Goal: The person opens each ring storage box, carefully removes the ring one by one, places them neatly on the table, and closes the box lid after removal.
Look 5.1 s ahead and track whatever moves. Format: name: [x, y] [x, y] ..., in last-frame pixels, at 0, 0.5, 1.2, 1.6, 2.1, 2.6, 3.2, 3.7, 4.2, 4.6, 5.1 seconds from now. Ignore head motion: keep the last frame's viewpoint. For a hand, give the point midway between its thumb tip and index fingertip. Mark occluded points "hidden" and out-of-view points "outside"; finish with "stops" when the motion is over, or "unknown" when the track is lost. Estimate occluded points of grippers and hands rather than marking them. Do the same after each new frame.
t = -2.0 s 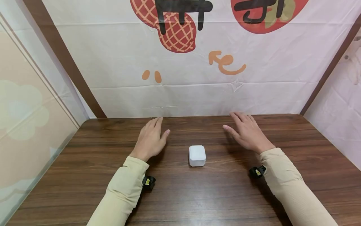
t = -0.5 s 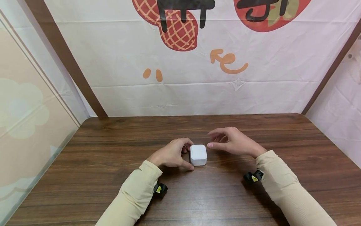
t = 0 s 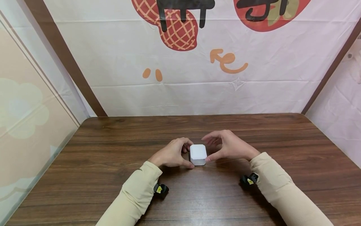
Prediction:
right hand: [197, 150] [195, 153] [195, 152] [194, 151] [194, 148] [194, 146] [196, 141] [199, 141] [199, 151] [196, 154] [194, 155]

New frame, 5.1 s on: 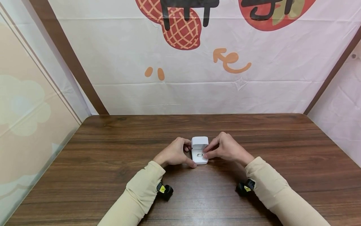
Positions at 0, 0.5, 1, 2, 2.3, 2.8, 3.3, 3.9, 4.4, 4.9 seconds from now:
silver ring: [200, 155] [200, 155] [200, 155] [201, 154] [201, 154] [201, 153] [202, 160] [204, 172] [206, 176] [206, 175]
right hand: [196, 155] [195, 156] [195, 156] [195, 155] [196, 155] [196, 154] [197, 161] [199, 172] [202, 176] [202, 175]

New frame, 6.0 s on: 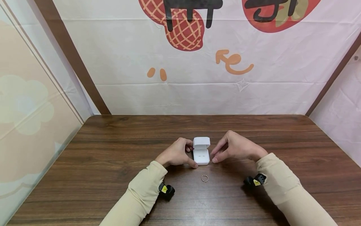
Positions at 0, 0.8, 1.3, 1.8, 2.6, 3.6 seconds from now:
right hand: [205, 159] [205, 140] [200, 140] [199, 142] [198, 150] unknown

